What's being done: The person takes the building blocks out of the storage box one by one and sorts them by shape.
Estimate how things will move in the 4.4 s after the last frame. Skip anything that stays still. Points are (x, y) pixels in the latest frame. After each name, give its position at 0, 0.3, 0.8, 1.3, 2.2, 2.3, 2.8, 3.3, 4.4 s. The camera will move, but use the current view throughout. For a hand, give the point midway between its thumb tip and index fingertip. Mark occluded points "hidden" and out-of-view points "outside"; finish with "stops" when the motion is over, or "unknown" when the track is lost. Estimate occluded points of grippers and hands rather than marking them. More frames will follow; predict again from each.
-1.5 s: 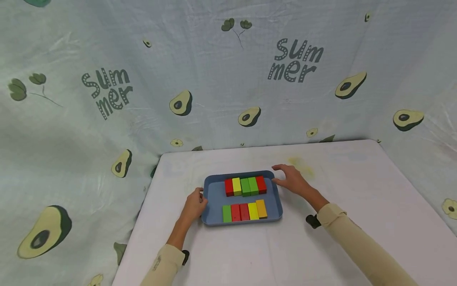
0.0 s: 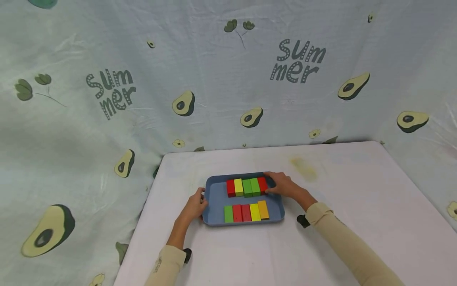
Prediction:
red rectangular block: (263, 185) (263, 185) (264, 184) (265, 180) (282, 175) (284, 178) (286, 181) stops
right hand: (262, 182) (260, 184) (262, 186) (264, 181) (280, 175) (282, 178) (284, 181) stops

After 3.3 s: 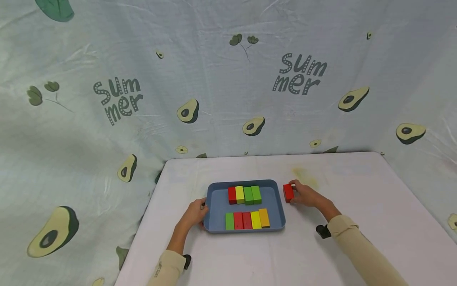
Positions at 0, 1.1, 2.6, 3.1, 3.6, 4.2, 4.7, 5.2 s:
green rectangular block: (256, 195) (256, 195) (256, 195) (256, 195) (257, 192) (264, 186) (278, 181) (289, 181)
right hand: (286, 193) (284, 191) (255, 195) (255, 195) (256, 193) (262, 187) (277, 181) (288, 180)

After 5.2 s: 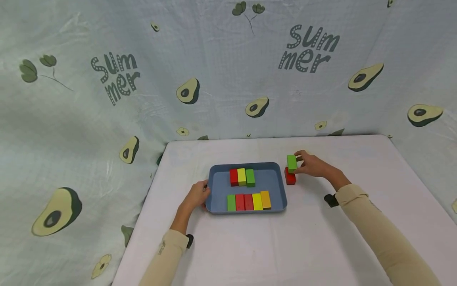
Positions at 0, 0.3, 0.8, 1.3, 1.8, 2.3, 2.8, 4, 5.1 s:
green rectangular block: (292, 164) (298, 164) (301, 173) stops
right hand: (291, 163) (297, 164) (300, 173) (300, 175) (298, 170) (291, 164) (275, 167) (254, 173) (248, 178)

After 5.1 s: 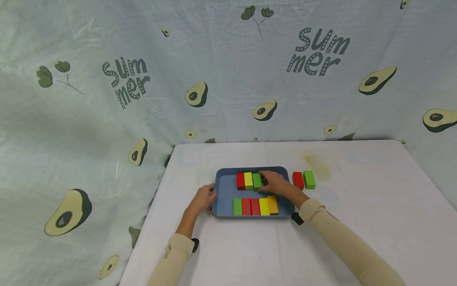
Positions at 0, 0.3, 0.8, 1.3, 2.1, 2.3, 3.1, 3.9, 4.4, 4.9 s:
green rectangular block: (257, 181) (257, 183) (263, 180) (276, 173) (302, 168) (307, 168) (316, 171) (321, 177) stops
right hand: (255, 182) (255, 182) (261, 180) (274, 173) (300, 168) (304, 168) (314, 170) (319, 177) (318, 176) (312, 171)

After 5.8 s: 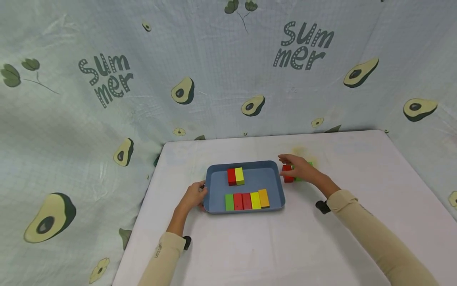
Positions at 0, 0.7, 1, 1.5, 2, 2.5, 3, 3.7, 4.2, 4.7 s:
yellow rectangular block: (240, 176) (240, 176) (240, 176) (240, 176) (240, 176) (240, 176) (239, 177) (249, 171) (260, 166) (274, 162)
right hand: (276, 166) (257, 170) (252, 170) (246, 173) (242, 172) (238, 176) (239, 177) (248, 172) (260, 166) (274, 162)

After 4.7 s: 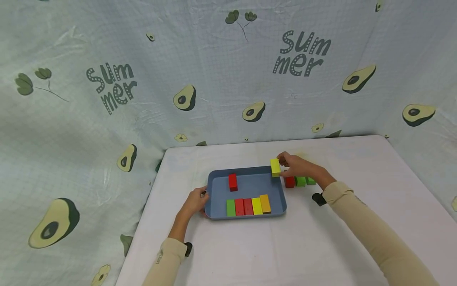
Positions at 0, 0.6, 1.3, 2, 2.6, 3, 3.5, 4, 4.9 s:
yellow rectangular block: (276, 167) (292, 165) (311, 164) (321, 168) (322, 173) stops
right hand: (275, 167) (291, 165) (310, 165) (319, 168) (321, 174) (320, 173) (311, 165) (293, 167) (262, 175)

